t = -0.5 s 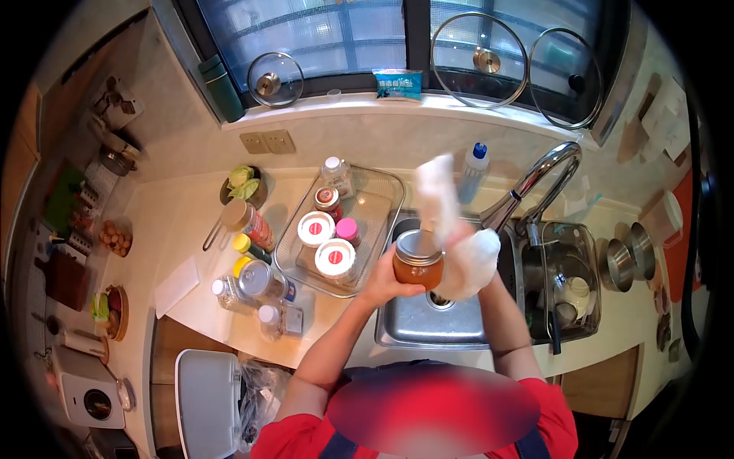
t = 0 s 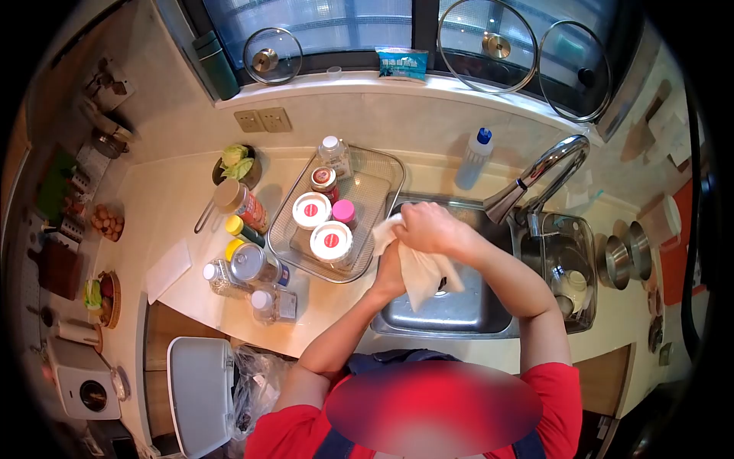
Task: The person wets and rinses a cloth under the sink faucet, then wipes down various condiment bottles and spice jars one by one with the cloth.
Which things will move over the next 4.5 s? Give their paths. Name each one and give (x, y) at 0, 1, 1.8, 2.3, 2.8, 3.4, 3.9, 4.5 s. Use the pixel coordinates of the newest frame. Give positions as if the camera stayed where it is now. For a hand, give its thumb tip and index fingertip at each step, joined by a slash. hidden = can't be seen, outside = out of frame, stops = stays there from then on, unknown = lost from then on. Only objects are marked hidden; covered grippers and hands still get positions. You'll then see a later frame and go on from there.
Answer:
amber jar with silver lid: hidden hidden (417, 234) (413, 244) (407, 226) (410, 252) (414, 238) (395, 185)
white cloth: (420, 262) (408, 244) (434, 239) (432, 223) (424, 231) (415, 278) (422, 251) (404, 218)
left hand: (429, 269)/(422, 239) (419, 273)/(395, 229) (419, 272)/(389, 222) (417, 273)/(409, 227) (422, 261)/(404, 217) (414, 279)/(430, 221) (419, 259)/(422, 208) (402, 198)/(395, 164)
right hand: (396, 232)/(405, 216) (399, 205)/(390, 212) (440, 224)/(416, 215) (423, 209)/(403, 211) (411, 239)/(422, 216) (416, 217)/(390, 218) (417, 208)/(400, 208) (419, 202)/(415, 198)

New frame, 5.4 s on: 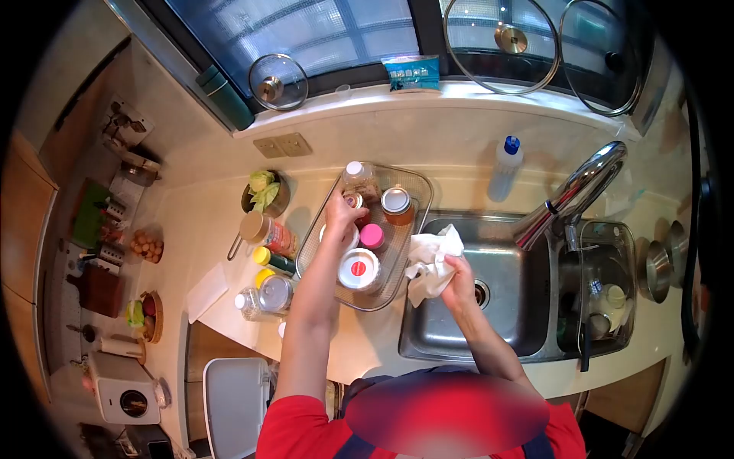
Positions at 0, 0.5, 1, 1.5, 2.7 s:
white cloth: (432, 262) (444, 241) (458, 265) (444, 257) (425, 283)
sauce jar with red and yellow label: (354, 207) (381, 226) (424, 268) (431, 294) (432, 311)
left hand: (365, 209)/(341, 188) (367, 222)/(358, 191) (445, 292)/(420, 248) (436, 328)/(440, 270) (397, 306)/(442, 292)
right hand: (448, 257)/(445, 238) (458, 246)/(444, 232) (471, 273)/(458, 254) (444, 282)/(439, 242) (435, 316)/(428, 285)

